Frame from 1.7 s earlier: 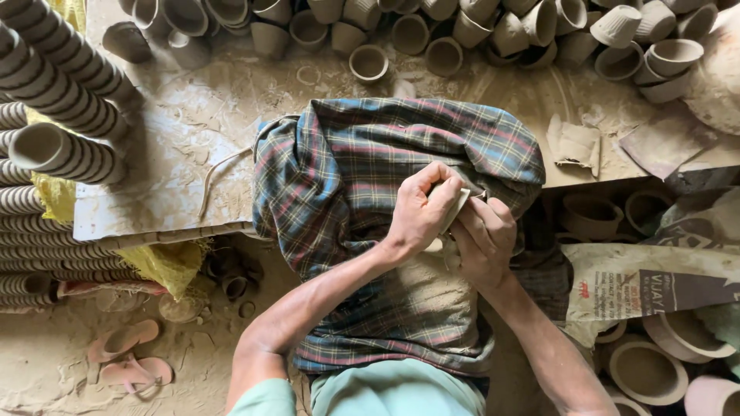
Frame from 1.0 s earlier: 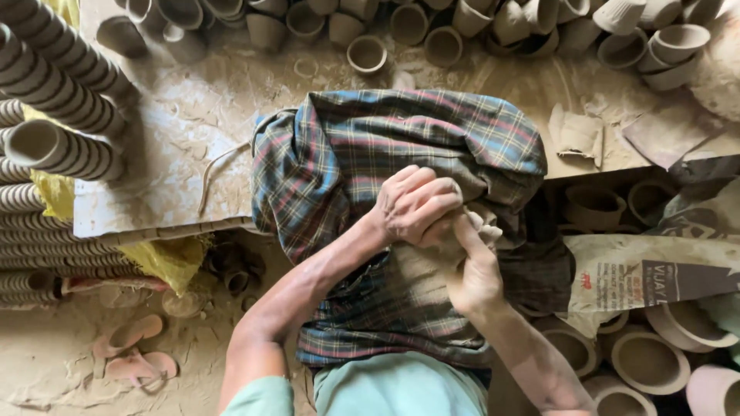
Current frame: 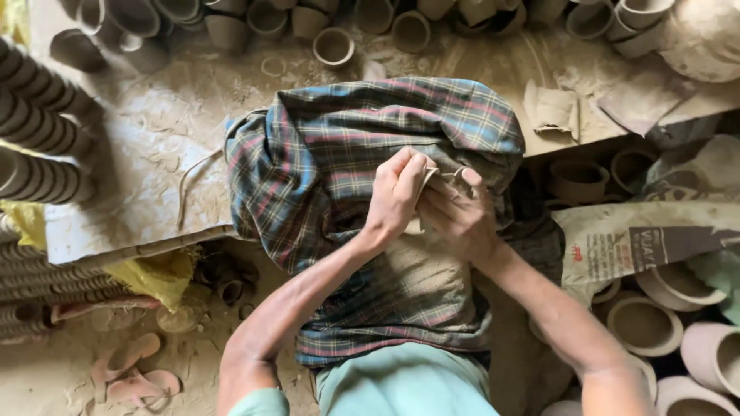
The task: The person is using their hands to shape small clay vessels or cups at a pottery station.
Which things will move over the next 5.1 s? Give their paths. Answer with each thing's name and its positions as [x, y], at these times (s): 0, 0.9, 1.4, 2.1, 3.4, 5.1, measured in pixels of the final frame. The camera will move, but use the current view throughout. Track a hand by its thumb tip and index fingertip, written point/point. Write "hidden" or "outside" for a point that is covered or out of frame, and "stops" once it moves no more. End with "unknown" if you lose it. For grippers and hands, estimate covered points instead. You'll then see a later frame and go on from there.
small grey clay cup: [423, 191] [427, 204] [416, 236] [430, 246] [437, 234] hidden
worn clay-covered sanding pad: [439, 185] [453, 221] [508, 257] [507, 251] [446, 229] [468, 226]
left hand: [421, 156]/[430, 172] [442, 196]/[432, 188] [399, 202]/[433, 225] [407, 227]/[432, 218] [429, 210]/[438, 216] [13, 151]/outside
right hand: [401, 219]/[409, 202] [463, 204]/[439, 198] [486, 258]/[482, 235] [493, 251]/[488, 221] [428, 252]/[426, 238] [514, 272]/[478, 259]

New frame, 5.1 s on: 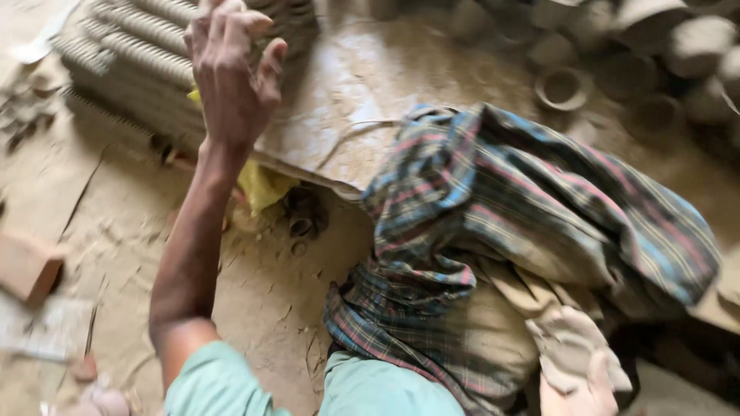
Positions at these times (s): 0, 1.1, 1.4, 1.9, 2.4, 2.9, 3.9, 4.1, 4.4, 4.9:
small grey clay cup: [562, 89] [597, 262] [555, 337] [486, 282] [506, 312] [557, 363] [547, 348] [539, 345] [537, 342] [535, 339]
worn clay-covered sanding pad: [575, 349] [593, 383] [589, 388] [566, 350] [567, 371] [588, 403] [575, 398] [566, 395] [550, 390] [554, 394]
left hand: [286, 45]/[271, 34] [542, 226]/[536, 253] [523, 329]/[516, 320] [475, 274]/[477, 251] [477, 277]/[509, 309] [536, 361]/[548, 350] [514, 320]/[536, 339] [505, 316]/[534, 338] [502, 312]/[534, 336] [498, 314]/[526, 333]
right hand: outside/[563, 385] [634, 390]/[592, 343] [629, 393]/[589, 357] [604, 359]/[572, 318] [605, 385]/[566, 354] outside/[593, 370] outside/[617, 385] outside/[612, 395] [608, 403]/[627, 378] [547, 386]/[601, 387]

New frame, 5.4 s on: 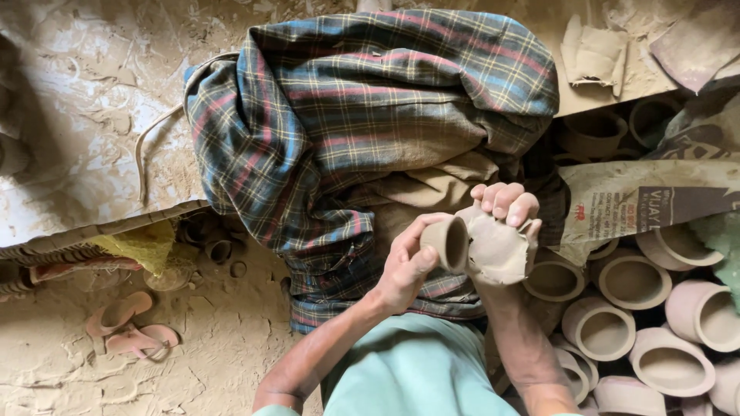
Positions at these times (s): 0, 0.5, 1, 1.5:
small grey clay cup: [445, 244] [444, 235] [460, 240] [467, 224]
worn clay-covered sanding pad: [497, 246] [493, 239] [483, 243] [490, 238]
left hand: [428, 252]/[449, 222] [446, 253]/[448, 209] [467, 221]/[465, 210] [473, 230]/[475, 215]
right hand: [528, 226]/[513, 225] [512, 194]/[504, 215] [480, 202]/[463, 204] [492, 206]/[475, 198]

